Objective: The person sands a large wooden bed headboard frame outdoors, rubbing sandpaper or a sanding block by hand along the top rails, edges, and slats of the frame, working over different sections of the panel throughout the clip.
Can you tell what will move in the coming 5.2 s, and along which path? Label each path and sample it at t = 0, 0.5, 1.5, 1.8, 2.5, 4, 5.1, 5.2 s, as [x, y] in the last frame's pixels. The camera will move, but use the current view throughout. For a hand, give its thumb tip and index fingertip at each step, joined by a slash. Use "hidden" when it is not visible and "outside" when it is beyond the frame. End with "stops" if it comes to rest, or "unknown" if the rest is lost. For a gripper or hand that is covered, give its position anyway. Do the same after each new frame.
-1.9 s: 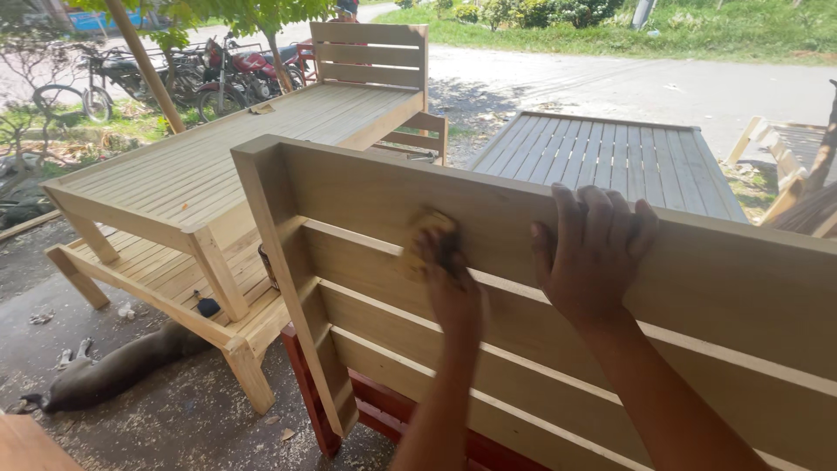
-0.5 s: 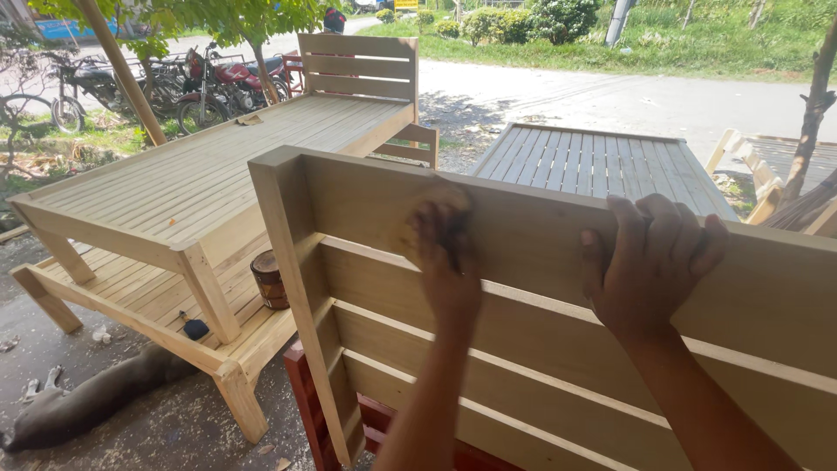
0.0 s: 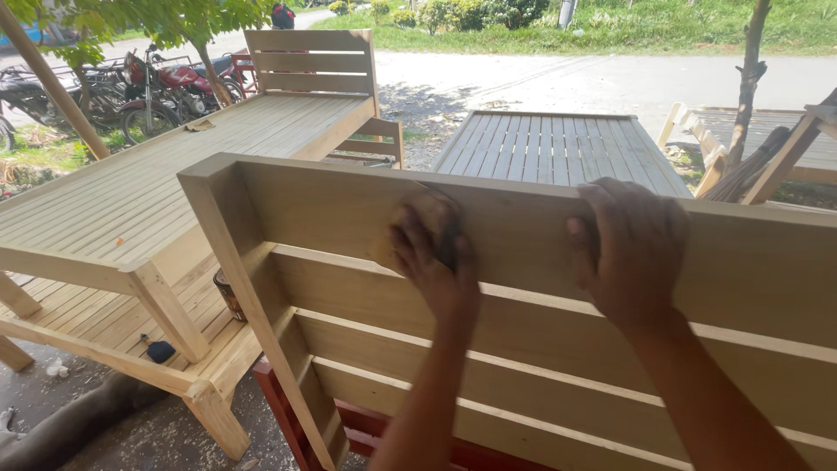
folded yellow-and-black sandpaper: [422, 225] [503, 205] [398, 223] [465, 243] [473, 235] [437, 205] outside [721, 227]
left hand: [466, 241]/[411, 214] [561, 223]/[541, 185] [427, 223]/[401, 195] [491, 238]/[462, 207] [500, 244]/[471, 203] [493, 187]/[482, 181] outside [763, 241]/[773, 226]
right hand: [573, 213]/[588, 192] [618, 225]/[634, 203] [570, 221]/[605, 215] [550, 210]/[577, 207] [567, 206]/[579, 200] [689, 214]/[691, 212] outside outside

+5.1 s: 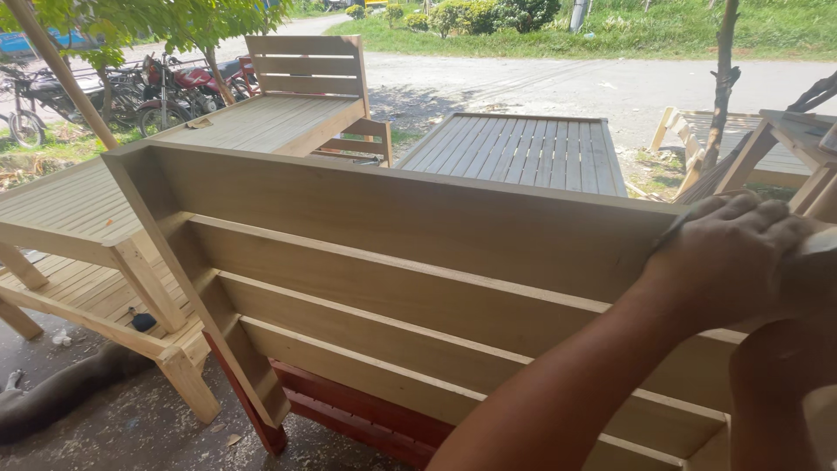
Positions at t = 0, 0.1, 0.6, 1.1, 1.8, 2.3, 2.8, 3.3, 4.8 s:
folded yellow-and-black sandpaper: [700, 222] [583, 212] [448, 256] [429, 267] [335, 221] [299, 203] [310, 195] [439, 322] [316, 271]
left hand: [765, 244]/[774, 222] [612, 225]/[623, 212] [488, 269]/[469, 240] [455, 270]/[433, 245] [359, 221]/[346, 205] [335, 202]/[313, 191] [333, 205]/[327, 180] [472, 326]/[451, 301] [335, 270]/[314, 257]
right hand: [807, 295]/[799, 265] [802, 299]/[832, 269] [567, 285]/[566, 244] [522, 276]/[507, 240] [522, 279]/[500, 251] [545, 290]/[527, 256] [534, 308]/[512, 277] [511, 333]/[502, 303] [362, 281]/[350, 256]

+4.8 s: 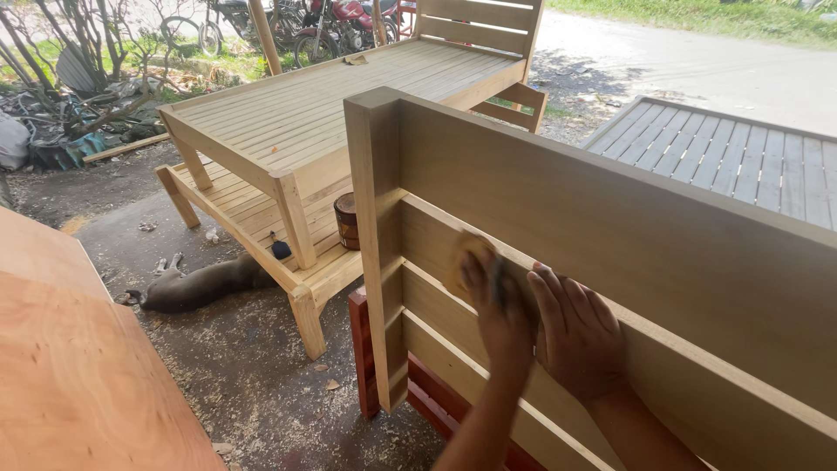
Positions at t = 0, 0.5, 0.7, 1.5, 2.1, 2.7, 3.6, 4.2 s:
folded yellow-and-black sandpaper: [473, 266] [446, 239] [417, 210] [422, 227] [409, 225] [410, 226] [413, 227] [447, 263]
left hand: [498, 273]/[473, 248] [465, 238]/[445, 212] [437, 223]/[422, 210] [435, 237]/[418, 220] [422, 230]/[414, 217] [433, 226]/[411, 215] [433, 220]/[415, 209] [465, 272]/[431, 263]
right hand: [544, 307]/[539, 273] [551, 307]/[541, 277] [551, 312]/[542, 280] [534, 311]/[534, 279] [589, 367]/[571, 321] [586, 372]/[565, 327] [551, 335]/[533, 293] [606, 363]/[594, 331]

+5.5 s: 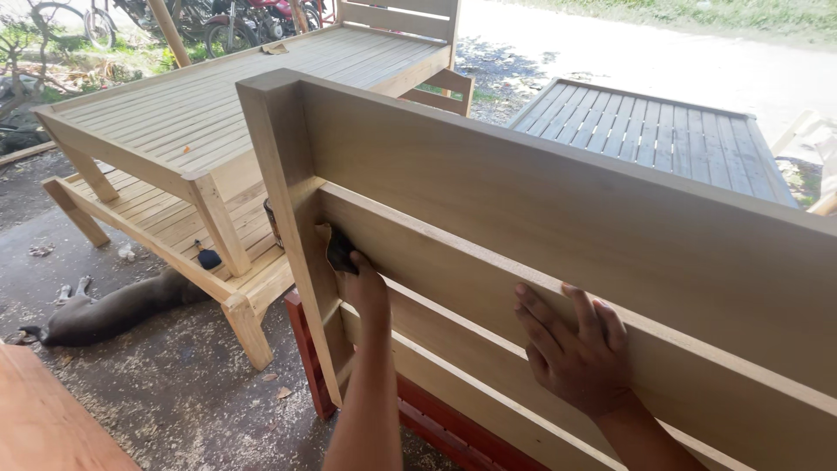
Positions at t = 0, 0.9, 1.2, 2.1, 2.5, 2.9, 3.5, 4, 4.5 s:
folded yellow-and-black sandpaper: [337, 247] [454, 278] [393, 249] [435, 246] [499, 296] [401, 274] [435, 301] [431, 282] [408, 276]
left hand: [354, 235]/[357, 246] [473, 284]/[434, 257] [410, 247]/[390, 233] [453, 259]/[431, 232] [519, 303]/[492, 266] [423, 270]/[424, 283] [450, 296]/[428, 277] [449, 295]/[433, 276] [432, 287]/[413, 272]
right hand: [536, 330]/[524, 302] [585, 344]/[564, 314] [582, 340]/[563, 313] [578, 331]/[562, 306] [567, 333]/[554, 303] [621, 363]/[612, 330] [571, 345]/[565, 315] [529, 322]/[516, 282] [536, 320]/[521, 282]

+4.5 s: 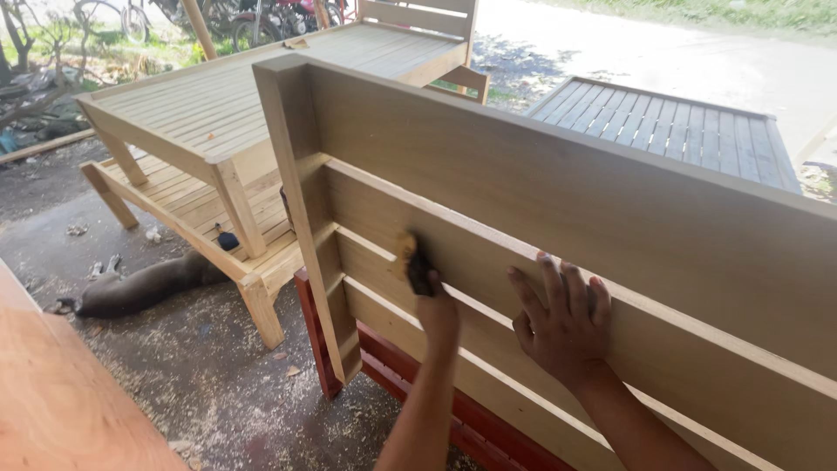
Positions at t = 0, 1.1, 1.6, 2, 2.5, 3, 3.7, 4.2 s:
folded yellow-and-black sandpaper: [412, 262] [555, 327] [532, 317] [516, 305] [494, 299] [481, 295] [421, 249] [423, 244]
left hand: [435, 272]/[418, 258] [582, 342]/[552, 309] [559, 327]/[531, 299] [538, 323]/[503, 297] [520, 317]/[485, 295] [501, 307]/[469, 286] [451, 262]/[443, 260] [454, 258]/[432, 248]
right hand: [531, 305]/[517, 267] [655, 352]/[662, 303] [658, 351]/[662, 307] [652, 350]/[660, 310] [625, 343]/[647, 307] [619, 343]/[644, 304] [617, 338]/[642, 298] [585, 324]/[598, 282]

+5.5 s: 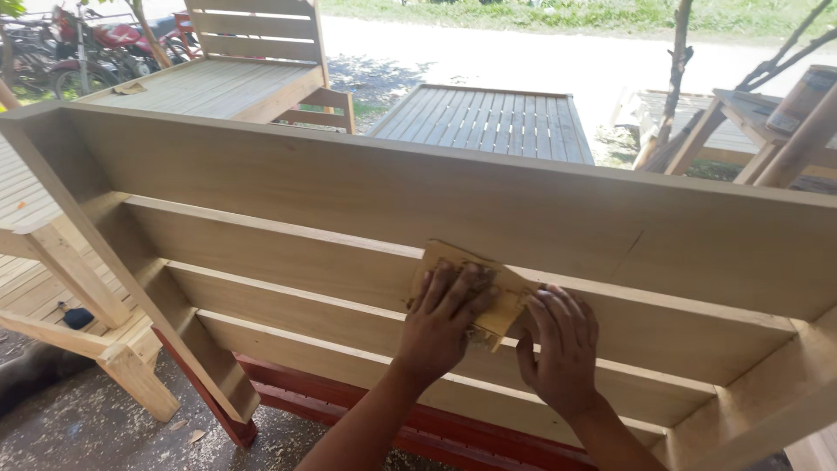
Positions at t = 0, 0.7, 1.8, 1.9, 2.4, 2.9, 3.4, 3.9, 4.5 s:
folded yellow-and-black sandpaper: [473, 288] [487, 294] [409, 281] [459, 284] [400, 290] [392, 300] [464, 310] [546, 315] [564, 332]
left hand: [458, 314]/[487, 282] [495, 321]/[524, 299] [418, 299]/[453, 297] [467, 322]/[504, 306] [410, 318]/[443, 309] [404, 332]/[434, 319] [471, 352]/[502, 333] [536, 346]/[583, 343] [551, 352]/[597, 358]
right hand: [526, 329]/[533, 296] [566, 345]/[572, 306] [622, 351]/[698, 332] [618, 356]/[678, 330] [652, 382]/[683, 332] [643, 372]/[692, 335] [644, 396]/[660, 341] [643, 400]/[652, 341] [640, 407]/[638, 342]

